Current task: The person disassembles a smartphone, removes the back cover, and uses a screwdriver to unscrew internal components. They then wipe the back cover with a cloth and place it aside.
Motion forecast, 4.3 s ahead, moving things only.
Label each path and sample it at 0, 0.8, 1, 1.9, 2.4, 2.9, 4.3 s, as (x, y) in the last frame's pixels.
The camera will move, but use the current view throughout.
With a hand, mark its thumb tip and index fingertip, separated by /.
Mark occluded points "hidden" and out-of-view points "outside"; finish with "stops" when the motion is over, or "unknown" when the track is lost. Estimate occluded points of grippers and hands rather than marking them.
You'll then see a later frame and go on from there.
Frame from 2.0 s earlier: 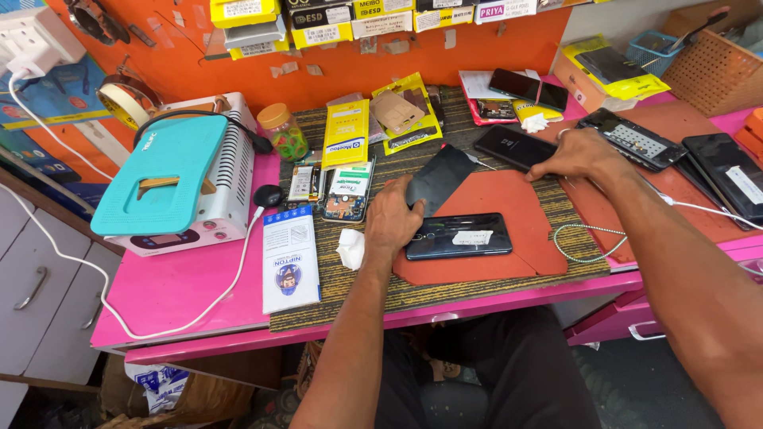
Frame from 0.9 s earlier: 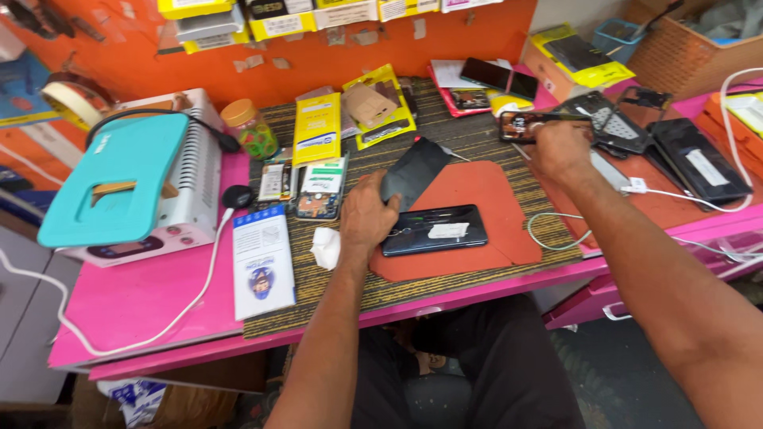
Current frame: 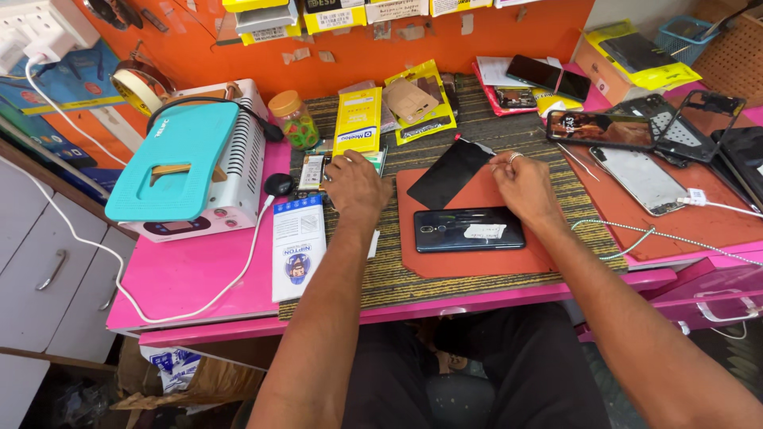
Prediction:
dark blue smartphone: (469, 230) (469, 230) (469, 230) (469, 230) (477, 225) (476, 225) (440, 199)
opened phone with green and white battery label: (367, 164) (336, 194) (273, 243) (225, 248) (196, 263) stops
left hand: (388, 182)/(343, 156) (358, 216)/(313, 201) (289, 272)/(240, 239) (209, 246)/(210, 235) (479, 250)/(468, 201) (486, 257)/(466, 203) (450, 191)/(447, 170)
right hand: (496, 167)/(495, 163) (499, 161)/(496, 156) (500, 163)/(497, 158) (496, 161)/(496, 158) (494, 164)/(495, 156) (498, 168)/(495, 157) (472, 154)/(473, 147)

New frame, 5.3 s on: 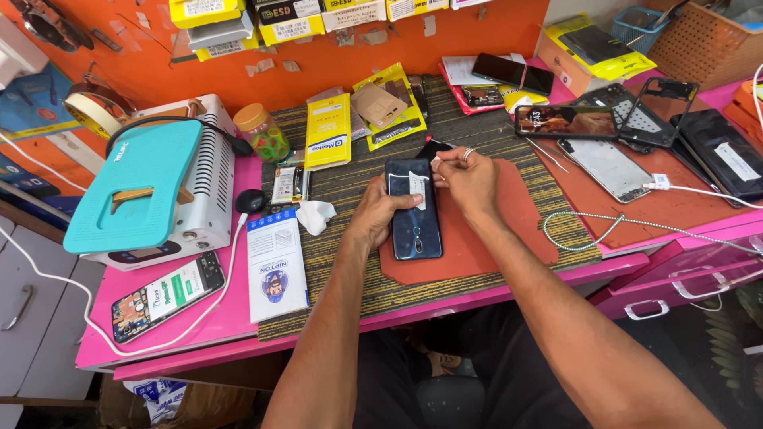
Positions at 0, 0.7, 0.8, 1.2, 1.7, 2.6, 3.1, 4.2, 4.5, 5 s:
dark blue smartphone: (414, 210) (416, 218) (416, 219) (424, 230) (422, 233) (462, 254) (460, 255) (459, 258) (466, 247) (446, 229)
thin black film sheet: (432, 149) (432, 149) (432, 149) (432, 149) (432, 149) (432, 149) (437, 160) (551, 197) (554, 201) (503, 184)
small metal pry blade: (436, 163) (439, 164) (440, 164) (459, 179) (460, 181) hidden hidden (507, 179) (507, 179) hidden
left hand: (420, 200)/(417, 180) (430, 193)/(423, 153) (437, 197)/(426, 156) (456, 213)/(449, 168) (456, 220)/(453, 171) (488, 262)/(502, 221) (487, 262)/(499, 220) (489, 262)/(497, 216) (491, 258)/(460, 198) (468, 249)/(464, 205)
right hand: (437, 162)/(436, 157) (444, 164)/(439, 156) (446, 165)/(443, 156) (465, 178)/(464, 169) (468, 181)/(465, 171) (461, 168)/(472, 152) (456, 135)/(456, 132) (523, 228)/(521, 225) (517, 234)/(520, 235) (491, 224)/(492, 219)

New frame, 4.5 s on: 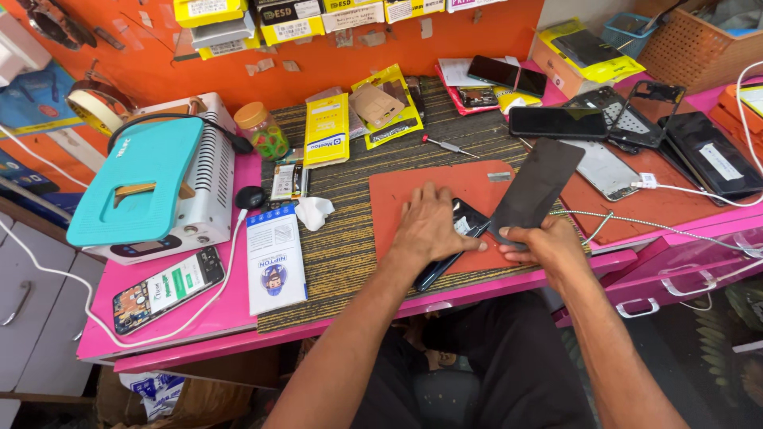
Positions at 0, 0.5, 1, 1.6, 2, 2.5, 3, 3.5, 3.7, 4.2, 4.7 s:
dark blue smartphone: (455, 242) (436, 225) (428, 229) (428, 229) (435, 233) (434, 232) (436, 231) (436, 231) (435, 232) (436, 231) (423, 227)
thin black film sheet: (536, 191) (489, 174) (487, 169) (472, 181) (471, 185) (463, 185) (462, 176) (445, 175) (435, 174) (405, 191) (426, 173)
left hand: (480, 254)/(450, 196) (458, 246)/(454, 202) (412, 187)/(385, 165) (404, 207)/(379, 183) (450, 260)/(434, 207) (447, 267)/(436, 210) (447, 265)/(433, 210) (447, 263)/(432, 210) (446, 261)/(432, 209) (449, 259)/(428, 208) (425, 253)/(392, 197)
right hand: (506, 231)/(508, 232) (480, 221)/(482, 217) (479, 214)/(481, 210) (483, 217)/(486, 208) (486, 217)/(488, 216) (480, 216)/(481, 212) (477, 207)/(479, 203) (470, 198)/(471, 193) (465, 195)/(468, 191) (445, 204)/(449, 183) (458, 209)/(453, 190)

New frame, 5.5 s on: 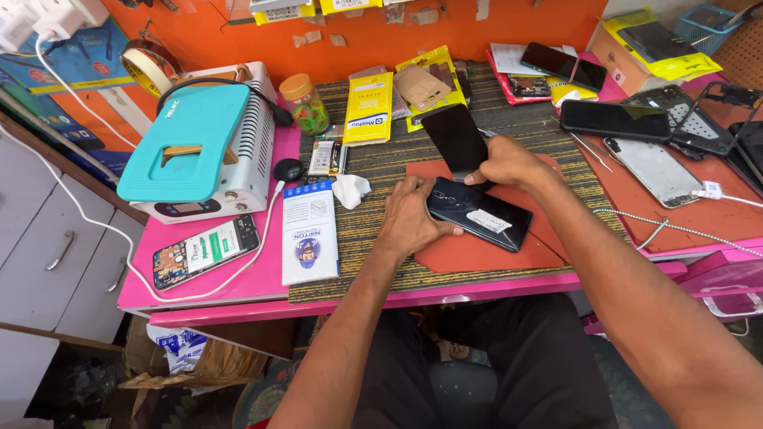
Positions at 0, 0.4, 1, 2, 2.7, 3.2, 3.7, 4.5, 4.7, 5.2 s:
dark blue smartphone: (478, 213) (479, 212) (479, 209) (463, 203) (467, 196) (472, 197) (467, 193) (461, 200) (458, 201) (456, 204)
thin black film sheet: (457, 142) (448, 139) (427, 136) (526, 150) (523, 134) (552, 136) (528, 155) stops
left hand: (463, 238)/(438, 184) (462, 237)/(436, 183) (464, 229)/(430, 179) (457, 229)/(468, 186) (472, 216)/(467, 183) (471, 213)/(457, 196) (456, 191)/(454, 186) (454, 192)/(459, 177) (453, 189)/(464, 172) (451, 187)/(460, 177)
right hand: (472, 182)/(475, 169) (464, 178)/(470, 160) (446, 174)/(444, 163) (500, 192)/(505, 177) (498, 170)/(503, 170) (515, 148)/(513, 153) (508, 183)/(519, 158) (499, 188)/(506, 164) (498, 188)/(506, 166) (501, 190)/(508, 171)

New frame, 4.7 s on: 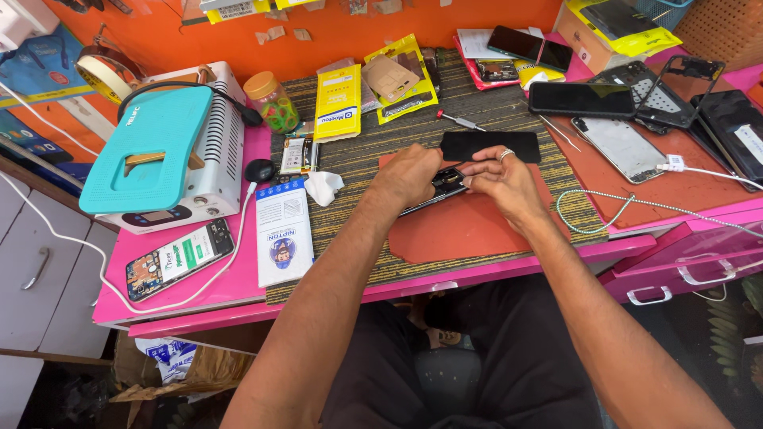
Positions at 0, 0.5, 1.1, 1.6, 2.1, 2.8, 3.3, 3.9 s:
dark blue smartphone: (432, 194) (431, 197) (430, 198) (427, 200) (430, 200) (432, 214) stops
dark phone back cover: (441, 180) (440, 178) (439, 172) (437, 166) (435, 161) (412, 161) (401, 159) (407, 162)
left hand: (426, 182)/(435, 164) (423, 181)/(432, 170) (423, 178)/(437, 166) (423, 172)/(430, 157) (417, 173)/(431, 162) (393, 180)/(404, 149) (386, 175)/(345, 133) (371, 193)/(367, 186)

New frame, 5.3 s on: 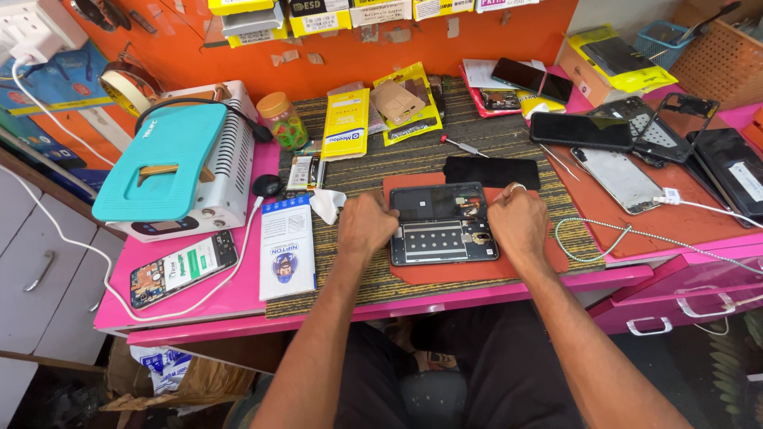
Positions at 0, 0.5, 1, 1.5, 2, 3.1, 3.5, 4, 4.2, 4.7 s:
dark blue smartphone: (445, 241) (445, 241) (445, 241) (445, 241) (434, 227) (438, 224) (445, 215) stops
dark phone back cover: (438, 203) (438, 203) (438, 203) (438, 203) (430, 190) (418, 190) (429, 180) (435, 176) stops
small red-capped screwdriver: (465, 147) (465, 147) (465, 147) (466, 128) (504, 130) (536, 174) (537, 173) (539, 167) (570, 160) (438, 131)
left hand: (395, 213)/(384, 212) (396, 202)/(392, 185) (396, 202)/(394, 185) (405, 207)/(396, 185) (450, 253)/(439, 207) (425, 261)/(387, 222) (418, 244)/(396, 215) (412, 228)/(393, 208) (391, 181)/(383, 177) (392, 181)/(386, 170)
right hand: (506, 199)/(502, 200) (501, 192)/(502, 193) (493, 132)/(489, 127) (480, 140)/(482, 136) (498, 126)/(505, 100) (519, 193)/(541, 189) (520, 194)/(540, 187) (536, 185)/(551, 172) (575, 179)/(591, 169) (434, 127)/(438, 121)

